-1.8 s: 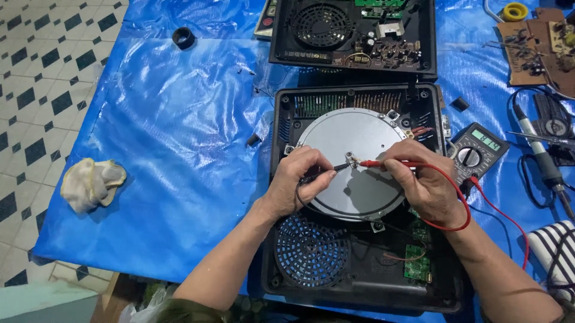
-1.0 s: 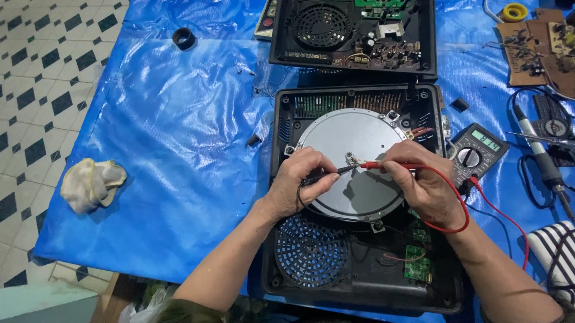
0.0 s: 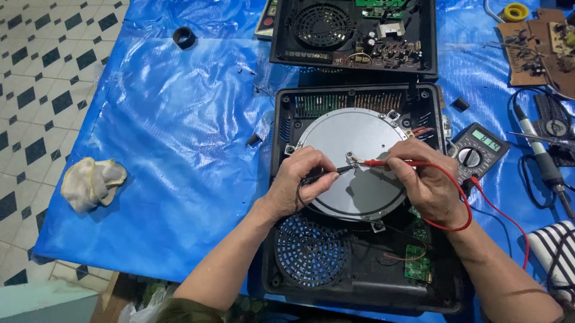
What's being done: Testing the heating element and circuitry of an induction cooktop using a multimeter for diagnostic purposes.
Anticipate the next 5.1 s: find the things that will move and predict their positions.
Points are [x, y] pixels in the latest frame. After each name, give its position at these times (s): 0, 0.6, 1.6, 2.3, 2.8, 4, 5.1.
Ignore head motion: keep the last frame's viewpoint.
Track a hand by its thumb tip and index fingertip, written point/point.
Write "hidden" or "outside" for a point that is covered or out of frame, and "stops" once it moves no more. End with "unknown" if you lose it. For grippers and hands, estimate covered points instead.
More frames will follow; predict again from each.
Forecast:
left hand: [339, 176]/[335, 172] [339, 174]/[335, 172] [334, 168]/[331, 164] [333, 165]/[329, 163] [335, 167]/[332, 164] [335, 170]/[332, 168] [339, 173]/[335, 171]
right hand: [393, 154]/[386, 162] [390, 155]/[384, 162] [388, 152]/[380, 155] [385, 153]/[377, 152] [388, 153]/[379, 152] [391, 154]/[382, 159] [391, 156]/[381, 163]

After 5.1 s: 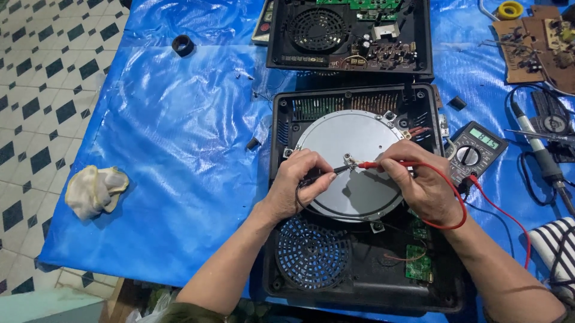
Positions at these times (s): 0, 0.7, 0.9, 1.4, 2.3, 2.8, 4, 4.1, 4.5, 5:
right hand: [387, 157]/[377, 164] [389, 157]/[380, 164] [389, 156]/[381, 164] [385, 154]/[376, 157] [380, 159]/[374, 157] [378, 161]/[371, 159] stops

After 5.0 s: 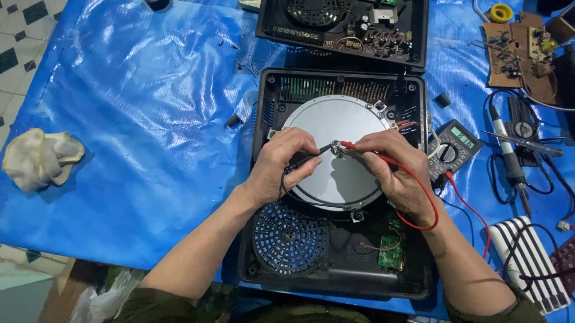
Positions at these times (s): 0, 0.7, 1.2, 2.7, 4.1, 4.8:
red multimeter probe: [361, 149] [360, 151] [368, 147] [366, 154] [390, 125] [390, 125]
black multimeter probe: [314, 155] [314, 153] [320, 137] [311, 144] [315, 136] [316, 135]
left hand: [321, 159]/[317, 154] [322, 159]/[319, 152] [331, 141]/[327, 134] [325, 146]/[319, 143] [326, 139]/[322, 135] [327, 140]/[322, 136]
right hand: [366, 151]/[355, 147] [358, 155]/[351, 148] [369, 148]/[362, 142] [360, 158]/[355, 151] [385, 130]/[382, 117] [387, 128]/[383, 116]

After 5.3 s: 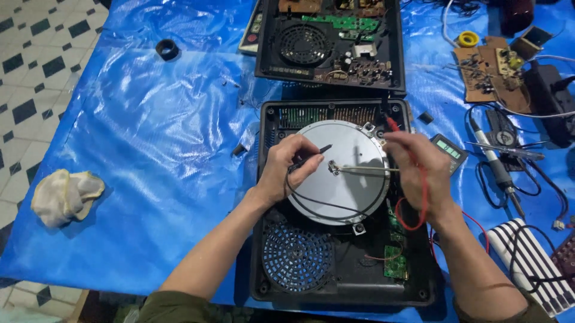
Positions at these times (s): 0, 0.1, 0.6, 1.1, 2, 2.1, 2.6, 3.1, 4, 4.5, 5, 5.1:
red multimeter probe: [397, 133] [389, 136] [413, 161] hidden hidden hidden [484, 179] stops
black multimeter probe: [314, 154] [319, 157] hidden hidden hidden hidden [458, 198] [458, 198] hidden hidden hidden hidden
clear-handled screwdriver: [508, 150] [508, 150] [508, 150] [508, 150] [508, 150] [508, 150] [508, 150] [510, 145] [394, 108] [391, 110] [386, 108] [386, 107]
left hand: [323, 157]/[319, 154] [329, 161]/[325, 157] [351, 188]/[348, 169] [334, 175]/[333, 162] [337, 174]/[335, 165] [338, 175]/[336, 165] [335, 171]/[334, 164] [335, 172]/[334, 165] [333, 171]/[331, 163] [329, 168]/[329, 157] stops
right hand: [390, 144]/[382, 136] [380, 154]/[372, 142] [412, 184]/[402, 171] outside outside outside [499, 167]/[485, 146] [519, 159]/[519, 155] [409, 84]/[407, 91] [411, 84]/[405, 92] [394, 87]/[396, 69] [394, 92]/[394, 66]

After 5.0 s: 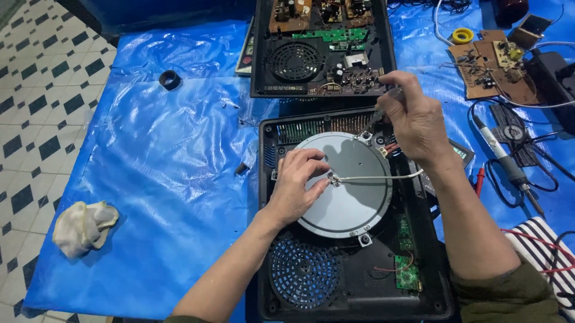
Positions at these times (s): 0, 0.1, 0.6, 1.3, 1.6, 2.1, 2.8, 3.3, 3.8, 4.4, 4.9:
clear-handled screwdriver: [377, 117] [377, 116] [371, 120] [370, 119] [365, 123] [368, 119] [369, 120] [369, 119] [370, 118] [369, 119] [367, 124]
right hand: [382, 96]/[382, 78] [383, 101]/[380, 76] [370, 104]/[365, 86] [369, 99]/[377, 91] [370, 107]/[360, 82] [373, 99]/[367, 77] [375, 99]/[368, 85] [376, 99]/[365, 85] [378, 101]/[366, 83] [369, 98]/[376, 90] [369, 104]/[364, 91]

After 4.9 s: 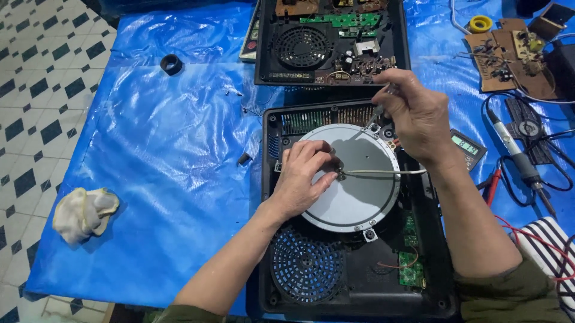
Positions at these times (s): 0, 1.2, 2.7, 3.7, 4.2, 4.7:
clear-handled screwdriver: [376, 115] [377, 112] [382, 109] [375, 113] [374, 115] [390, 107]
right hand: [380, 94]/[375, 79] [375, 92]/[376, 73] [391, 81]/[389, 65] [375, 93]/[374, 79] [373, 91]/[373, 80] [410, 73]/[407, 57]

